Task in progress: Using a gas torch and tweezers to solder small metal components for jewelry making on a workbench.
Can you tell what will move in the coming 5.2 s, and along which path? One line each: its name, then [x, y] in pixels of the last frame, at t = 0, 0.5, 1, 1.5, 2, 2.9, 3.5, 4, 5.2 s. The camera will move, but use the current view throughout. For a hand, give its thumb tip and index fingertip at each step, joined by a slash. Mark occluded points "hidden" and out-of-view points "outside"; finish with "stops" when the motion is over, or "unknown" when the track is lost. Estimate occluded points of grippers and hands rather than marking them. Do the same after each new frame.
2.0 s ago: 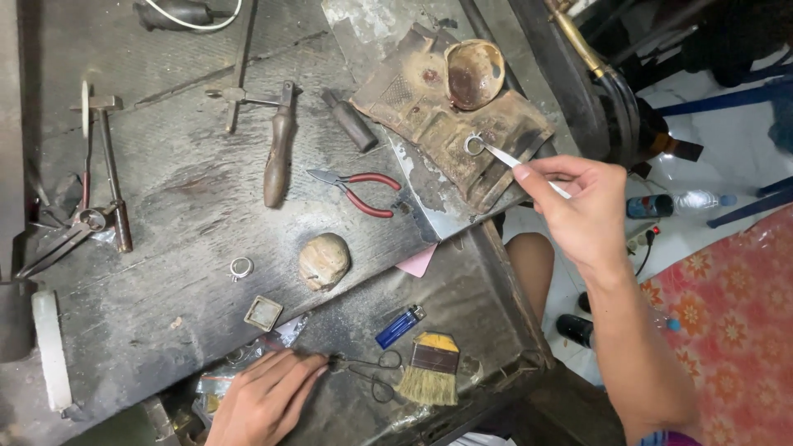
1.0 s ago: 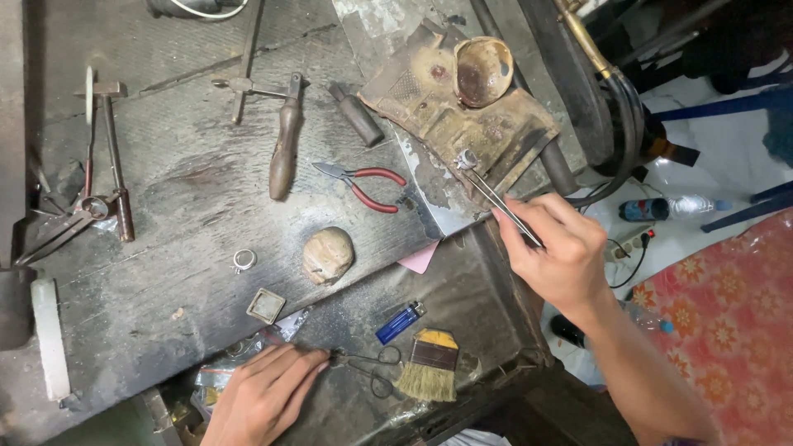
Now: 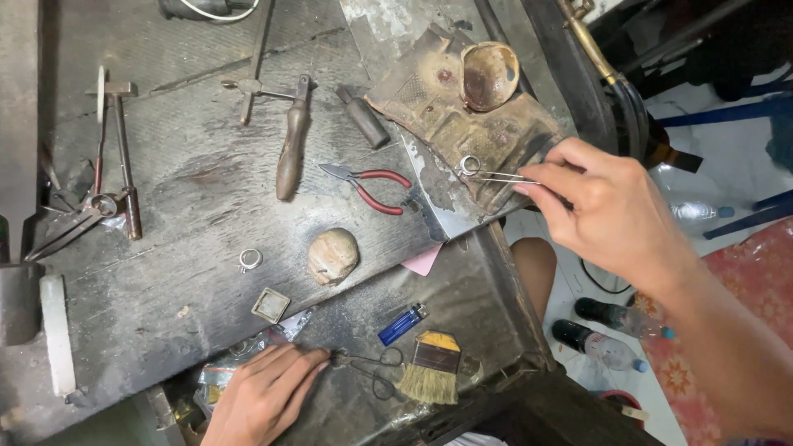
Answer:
metal tweezers: [518, 180] [511, 171] [525, 182] [521, 175] [520, 173] [579, 183] [557, 238] [434, 273] [379, 226]
silver ring with pronged setting: [470, 165] [474, 163] [491, 190] stops
left hand: [322, 371]/[325, 356] [323, 371]/[326, 356] [324, 368]/[329, 352] [326, 366]/[331, 349] [324, 365]/[328, 350] [328, 363]/[328, 349] [325, 371]/[325, 356] [236, 354]/[236, 354] [233, 353]/[197, 327]
right hand: [523, 187]/[520, 174] [522, 175]/[516, 168] [536, 178]/[526, 173] [551, 163]/[529, 162] [560, 148]/[530, 153] [596, 192]/[595, 177] [557, 243]/[561, 239] [428, 271]/[431, 266] [386, 378]/[385, 362]

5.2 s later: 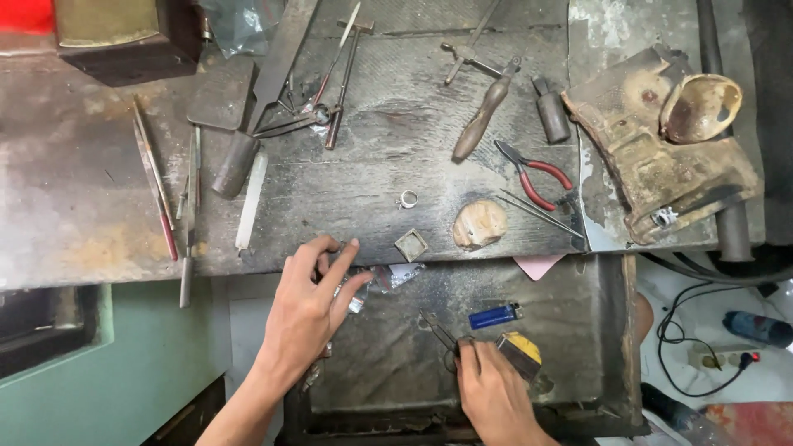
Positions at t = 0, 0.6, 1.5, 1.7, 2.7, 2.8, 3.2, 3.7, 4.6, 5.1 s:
small dark metal scissors: [446, 342] [456, 327] [448, 279] [447, 279] [443, 293] [443, 293] [441, 294] [423, 292] [437, 330] [442, 340]
left hand: [367, 275]/[353, 241] [405, 267]/[407, 255] [421, 264]/[419, 253] [422, 268]/[418, 256] [413, 277]/[409, 256] [413, 278]/[410, 257] [411, 279]/[411, 259] [391, 273]/[400, 263] [344, 227]/[360, 217] [342, 231]/[346, 221]
right hand: [460, 360]/[462, 346] [454, 347]/[451, 326] [428, 297]/[453, 290] [430, 295]/[457, 296] [423, 316]/[462, 314] [421, 319]/[460, 316] [422, 318]/[463, 317] [407, 317]/[447, 313] [451, 362]/[451, 352] [540, 210]/[549, 208]

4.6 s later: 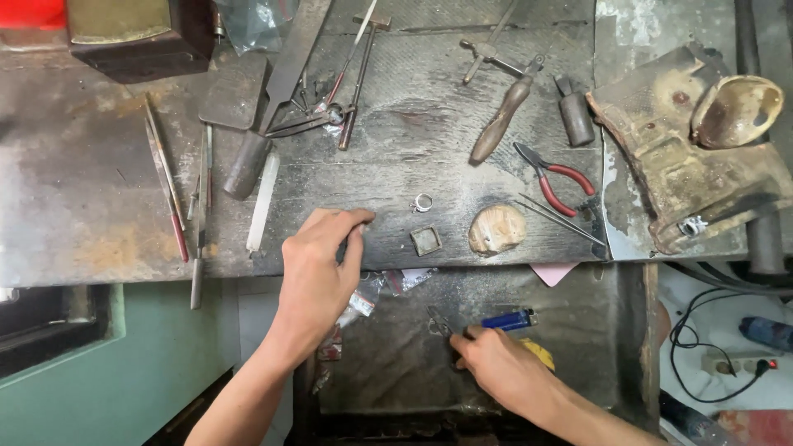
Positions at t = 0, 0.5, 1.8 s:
metal tweezers: [561, 221] [551, 210] [430, 268]
left hand: [355, 229]/[371, 218] [353, 233]/[358, 223] [340, 233]/[336, 228]
right hand: [460, 364]/[460, 354] [558, 214]/[567, 212] [441, 284]/[443, 266]

